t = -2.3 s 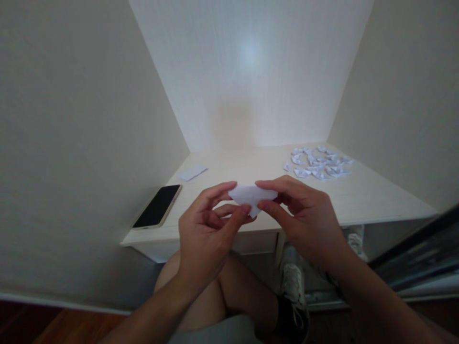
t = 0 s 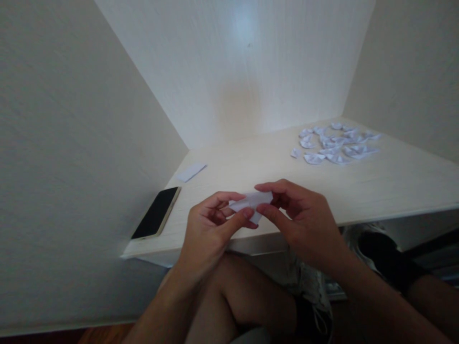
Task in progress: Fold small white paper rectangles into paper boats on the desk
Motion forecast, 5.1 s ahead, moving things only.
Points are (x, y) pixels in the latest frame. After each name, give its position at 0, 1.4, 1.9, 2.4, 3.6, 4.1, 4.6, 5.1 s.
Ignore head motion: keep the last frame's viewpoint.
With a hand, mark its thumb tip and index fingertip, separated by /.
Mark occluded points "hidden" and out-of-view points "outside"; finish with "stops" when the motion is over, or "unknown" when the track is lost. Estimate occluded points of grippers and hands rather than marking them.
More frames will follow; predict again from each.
folded white paper: (253, 202) (258, 209) (259, 209) (258, 209) (257, 221) (271, 220) (282, 242) (336, 246)
left hand: (253, 213)/(246, 201) (265, 223)/(257, 208) (258, 210)/(258, 209) (260, 212)/(238, 181) (256, 222)/(230, 208) (242, 224)/(225, 202) (278, 249)/(281, 242) (341, 261)/(346, 240)
right hand: (261, 208)/(254, 191) (268, 217)/(257, 212) (259, 212)/(264, 209) (257, 214)/(274, 195) (267, 222)/(267, 196) (286, 220)/(286, 206) (290, 240)/(292, 242) (347, 257)/(349, 236)

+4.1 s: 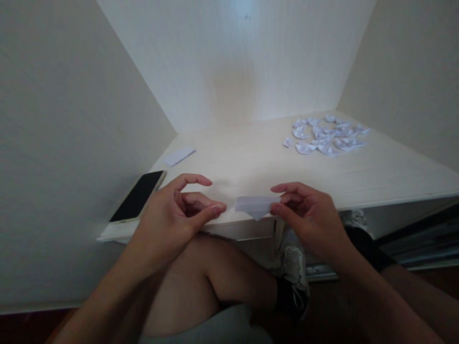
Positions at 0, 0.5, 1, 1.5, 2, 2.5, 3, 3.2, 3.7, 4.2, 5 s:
folded white paper: (257, 205) (265, 224) (317, 225) (408, 239) outside (405, 220) (411, 221) (416, 222) (419, 218) (424, 222) (416, 197)
left hand: (227, 208)/(210, 186) (261, 231)/(264, 224) (320, 239)/(327, 219) (394, 246)/(418, 239) (425, 249)/outside (375, 229)/(413, 228) (380, 219)/(403, 221) (385, 218)/(411, 220) (386, 216)/(411, 221) (399, 220)/(424, 229) unknown
right hand: (272, 206)/(273, 192) (274, 223)/(276, 224) (326, 236)/(330, 215) (418, 249)/(441, 238) (453, 243)/outside (412, 225)/(438, 228) (423, 235)/outside (428, 237)/outside (437, 226)/outside (443, 231)/outside (454, 202)/outside

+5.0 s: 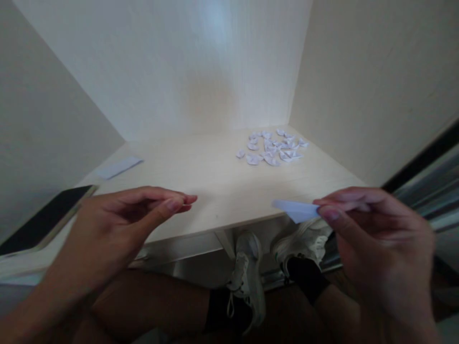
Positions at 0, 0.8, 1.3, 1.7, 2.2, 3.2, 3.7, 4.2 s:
folded white paper: (298, 210) (201, 331) hidden hidden outside (261, 272) (275, 289) (289, 337)
right hand: (320, 213)/(334, 203) (242, 293)/(250, 275) unknown

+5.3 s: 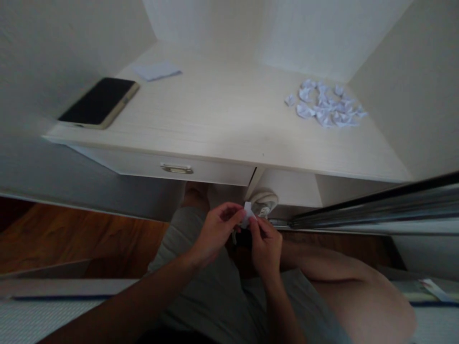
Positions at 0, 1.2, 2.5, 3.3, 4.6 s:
folded white paper: (247, 214) (252, 208) (283, 220) (289, 219) (283, 221)
left hand: (248, 212)/(246, 212) (253, 204)/(251, 208) (279, 222)/(280, 217) (286, 220)/(284, 222) (293, 216)/(285, 219)
right hand: (252, 219)/(244, 219) (257, 212)/(252, 207) (288, 214)/(284, 217) (290, 214)/(294, 217) (282, 223)/(285, 214)

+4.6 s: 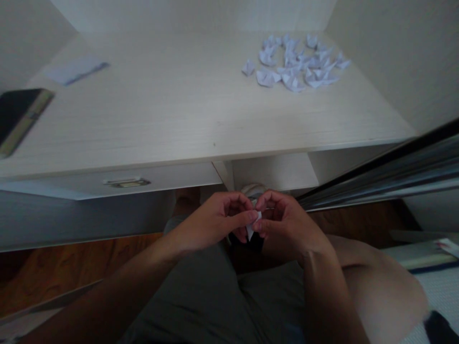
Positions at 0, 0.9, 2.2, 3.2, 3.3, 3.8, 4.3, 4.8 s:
folded white paper: (253, 223) (247, 218) (244, 210) (241, 208) (241, 207) (243, 206) (245, 205) (248, 205)
left hand: (263, 215)/(257, 219) (253, 206)/(251, 202) (246, 218)/(249, 199) (244, 215)/(249, 200) (245, 214)/(247, 198) (247, 210)/(248, 196) (249, 213)/(250, 195) (252, 216)/(252, 197)
right hand: (251, 227)/(258, 212) (249, 225)/(252, 210) (244, 229)/(245, 202) (244, 220)/(240, 201) (245, 219)/(239, 200) (246, 212)/(246, 200) (245, 217)/(247, 198) (251, 216)/(247, 198)

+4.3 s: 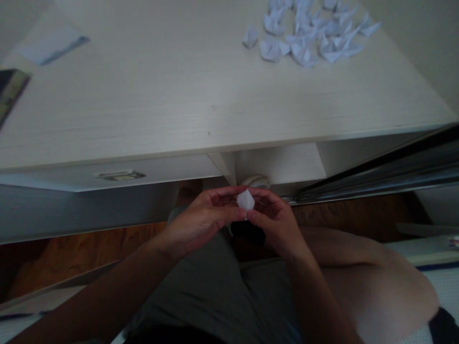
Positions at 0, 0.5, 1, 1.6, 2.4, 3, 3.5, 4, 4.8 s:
folded white paper: (246, 201) (249, 201) (249, 203) (247, 199) (251, 203) (251, 210) (248, 215) (257, 206) (256, 209)
left hand: (250, 211)/(251, 190) (253, 213)/(253, 192) (258, 219)/(256, 194) (255, 211)/(253, 193) (259, 213)/(256, 197) (259, 221)/(261, 201) (257, 224)/(260, 205) (258, 213)/(252, 203) (255, 206)/(253, 200)
right hand: (246, 214)/(248, 193) (252, 213)/(249, 193) (252, 209)/(253, 196) (252, 205)/(251, 196) (250, 207)/(250, 207) (249, 213)/(246, 212) (248, 213)/(245, 218) (256, 205)/(254, 209) (259, 201)/(257, 210)

